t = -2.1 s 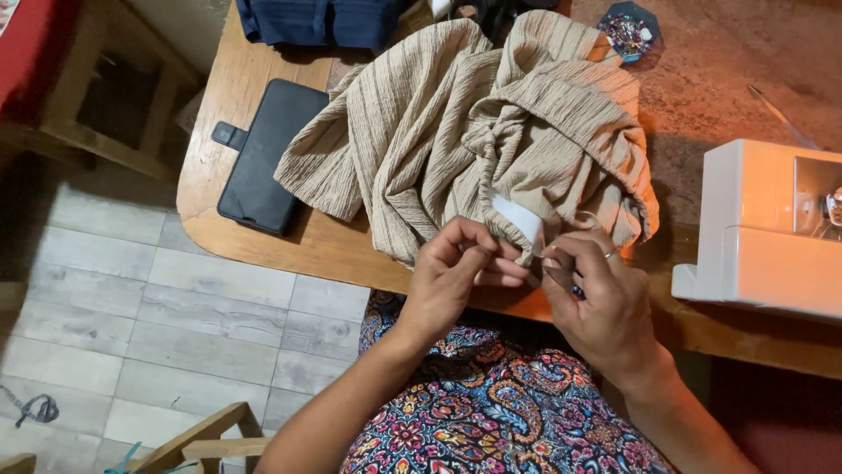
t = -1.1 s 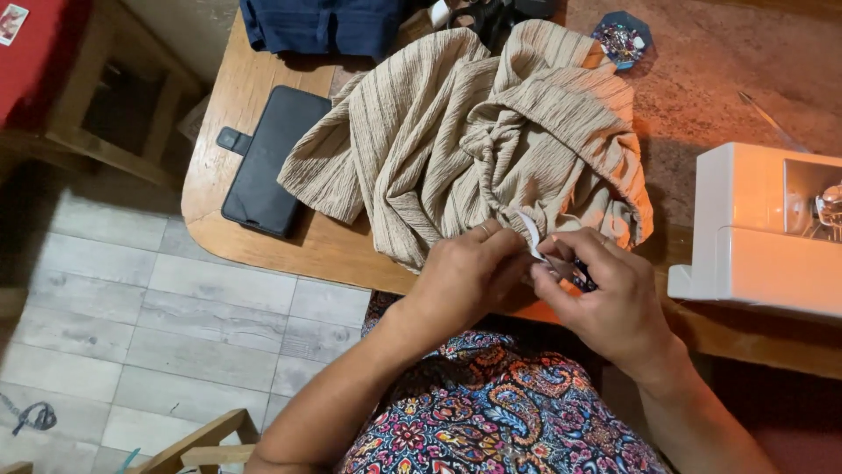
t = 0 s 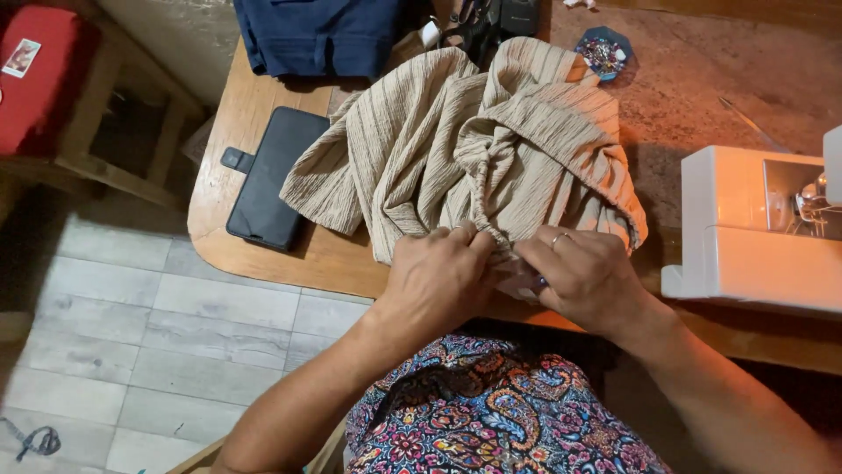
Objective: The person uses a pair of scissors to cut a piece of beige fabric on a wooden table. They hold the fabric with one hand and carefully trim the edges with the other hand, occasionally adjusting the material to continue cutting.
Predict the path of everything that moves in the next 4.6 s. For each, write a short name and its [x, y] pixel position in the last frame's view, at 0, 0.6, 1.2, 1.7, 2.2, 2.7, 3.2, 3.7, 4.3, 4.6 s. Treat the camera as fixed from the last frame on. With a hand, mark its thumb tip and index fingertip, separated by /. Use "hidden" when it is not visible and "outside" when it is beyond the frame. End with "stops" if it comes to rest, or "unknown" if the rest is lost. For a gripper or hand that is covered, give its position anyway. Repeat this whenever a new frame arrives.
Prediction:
blue-handled thread snips: [537, 282] [538, 290] [530, 307] [531, 305] [536, 295] [527, 329] stops
left hand: [492, 272]/[478, 257] [481, 270]/[469, 263] [473, 243]/[459, 238] [492, 294]/[475, 248] [481, 249]/[484, 238] [464, 279]/[465, 290] [476, 285]/[486, 289] [478, 282]/[488, 288] [482, 284]/[491, 286] [481, 283]/[491, 282]
right hand: [529, 260]/[529, 259] [516, 282]/[533, 281] [500, 312]/[522, 313] [522, 296]/[513, 279] [514, 287]/[518, 273] [517, 286]/[485, 324] [503, 289]/[489, 322] [505, 288]/[491, 321] [506, 287]/[496, 318] [510, 287]/[503, 320]

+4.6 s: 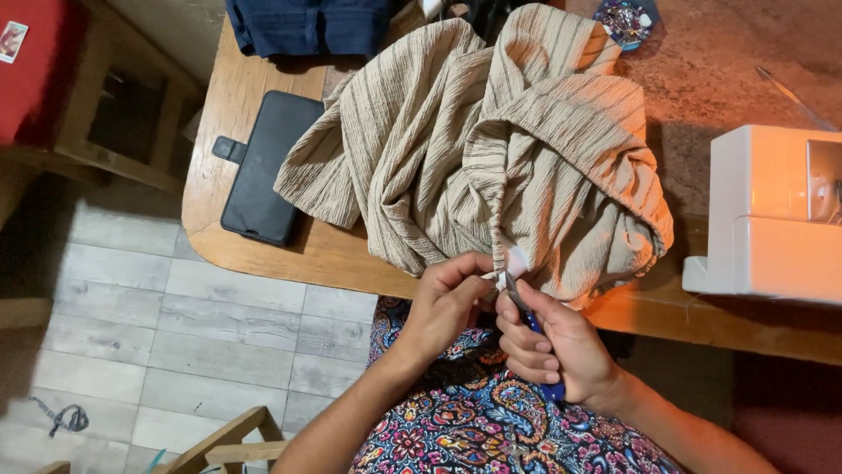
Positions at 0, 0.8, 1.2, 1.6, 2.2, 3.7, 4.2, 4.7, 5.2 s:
blue-handled thread snips: [533, 327] [538, 296] [573, 298] [540, 282] [536, 289] [532, 261] stops
left hand: [489, 280]/[500, 280] [501, 272]/[511, 258] [462, 247]/[459, 243] [496, 262]/[489, 240] [495, 256]/[492, 248] [488, 210]/[486, 193] [491, 211]/[489, 196] stops
right hand: [520, 286]/[512, 322] [504, 287]/[511, 268] [545, 270]/[544, 268] [529, 262]/[512, 244] [506, 271]/[512, 266] [528, 215]/[485, 233] [521, 218]/[485, 249] [518, 216]/[489, 249] [517, 213]/[493, 247]

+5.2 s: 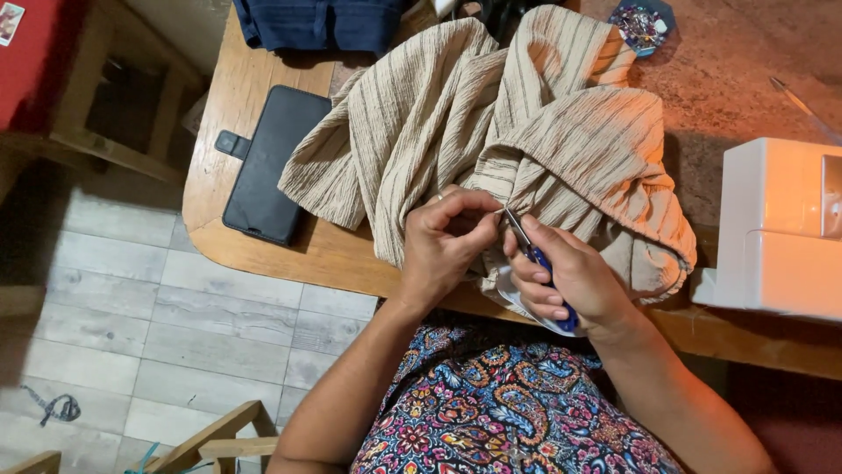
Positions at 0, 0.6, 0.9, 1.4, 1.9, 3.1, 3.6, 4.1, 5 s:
blue-handled thread snips: [541, 263] [541, 263] [544, 268] [551, 225] [554, 227] [544, 222] [538, 220] [531, 219] [530, 218]
left hand: [499, 217]/[500, 205] [501, 219]/[503, 211] [499, 222]/[499, 211] [511, 217]/[502, 201] [506, 215]/[507, 211] [508, 219]/[510, 221] stops
right hand: [529, 218]/[502, 252] [524, 218]/[505, 253] [528, 218]/[505, 257] [518, 215]/[525, 191] [527, 211]/[532, 202] [541, 235]/[532, 216] [539, 232]/[554, 238] [537, 231]/[537, 226] [537, 228]/[537, 226]

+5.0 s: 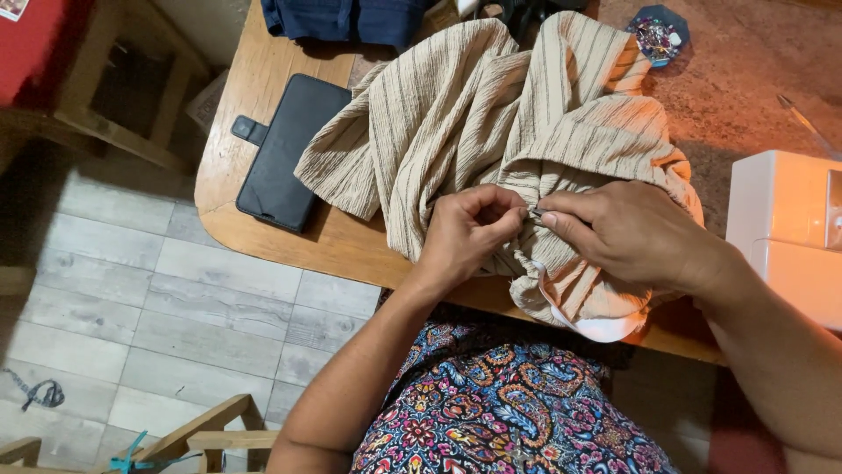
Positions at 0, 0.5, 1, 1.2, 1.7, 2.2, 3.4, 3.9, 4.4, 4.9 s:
blue-handled thread snips: [542, 213] [577, 236] [576, 233] [571, 247] [559, 282] [558, 278] [553, 274] [581, 247] [572, 240] [588, 240]
right hand: [549, 223]/[548, 222] [550, 255]/[540, 212] [566, 242]/[568, 228] [589, 216]/[558, 213] [551, 234]/[516, 253] [545, 236]/[517, 254] [545, 233]/[524, 253] [537, 235]/[543, 204] [539, 227]/[544, 213] [555, 225]/[554, 208]

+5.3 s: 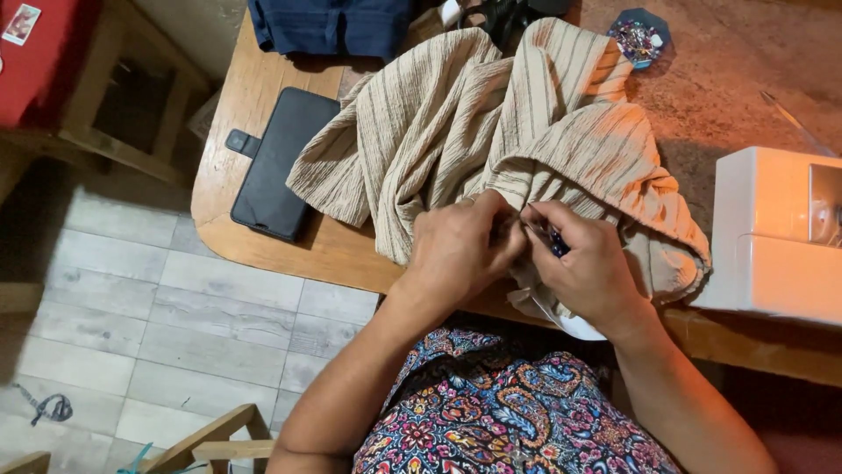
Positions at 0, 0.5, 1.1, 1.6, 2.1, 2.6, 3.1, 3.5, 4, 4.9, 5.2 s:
blue-handled thread snips: [555, 241] [560, 242] [556, 287] [553, 285] [551, 286] [549, 284] [556, 250] [557, 245] [566, 275] [551, 281] [547, 279]
left hand: [520, 230]/[501, 218] [502, 230]/[506, 228] [508, 231]/[506, 228] [509, 234]/[508, 231] [510, 234]/[509, 231] [509, 236]/[509, 232] [506, 233]/[503, 233] [506, 233]/[504, 235] [502, 231]/[513, 214] [505, 237]/[515, 215] [506, 240]/[514, 217]
right hand: [526, 233]/[520, 214] [526, 229]/[524, 215] [543, 240]/[517, 266] [533, 242]/[512, 265] [528, 241]/[515, 266] [527, 242]/[514, 267] [516, 237]/[521, 219] [521, 232]/[530, 229] [559, 231]/[525, 232] [540, 235]/[505, 248] [530, 236]/[506, 253]

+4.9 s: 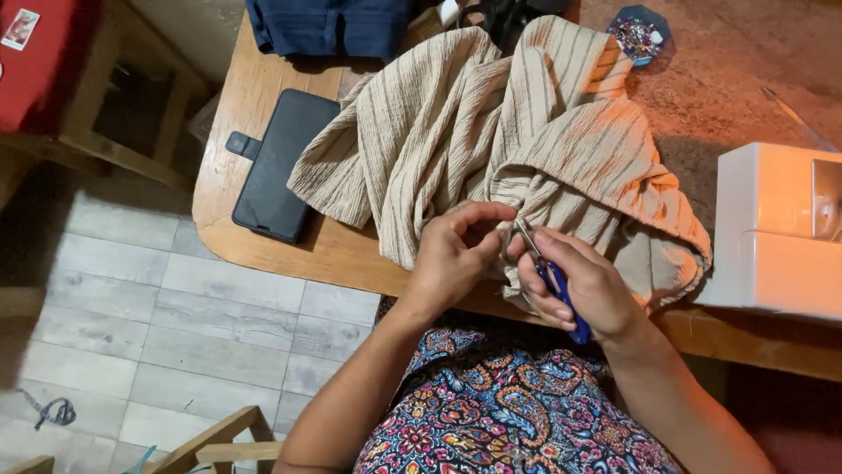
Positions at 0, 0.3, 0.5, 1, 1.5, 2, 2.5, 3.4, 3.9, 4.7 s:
blue-handled thread snips: [554, 280] [550, 279] [548, 277] [549, 277] [550, 277] [549, 274] [549, 279] [546, 296] [564, 290] [595, 279]
right hand: [543, 234]/[508, 248] [533, 235]/[509, 253] [530, 236]/[509, 255] [531, 236]/[509, 256] [536, 238]/[510, 258] [534, 232]/[508, 251] [535, 240]/[511, 260] [517, 240]/[516, 275] [518, 244]/[514, 272] [591, 234]/[555, 249]

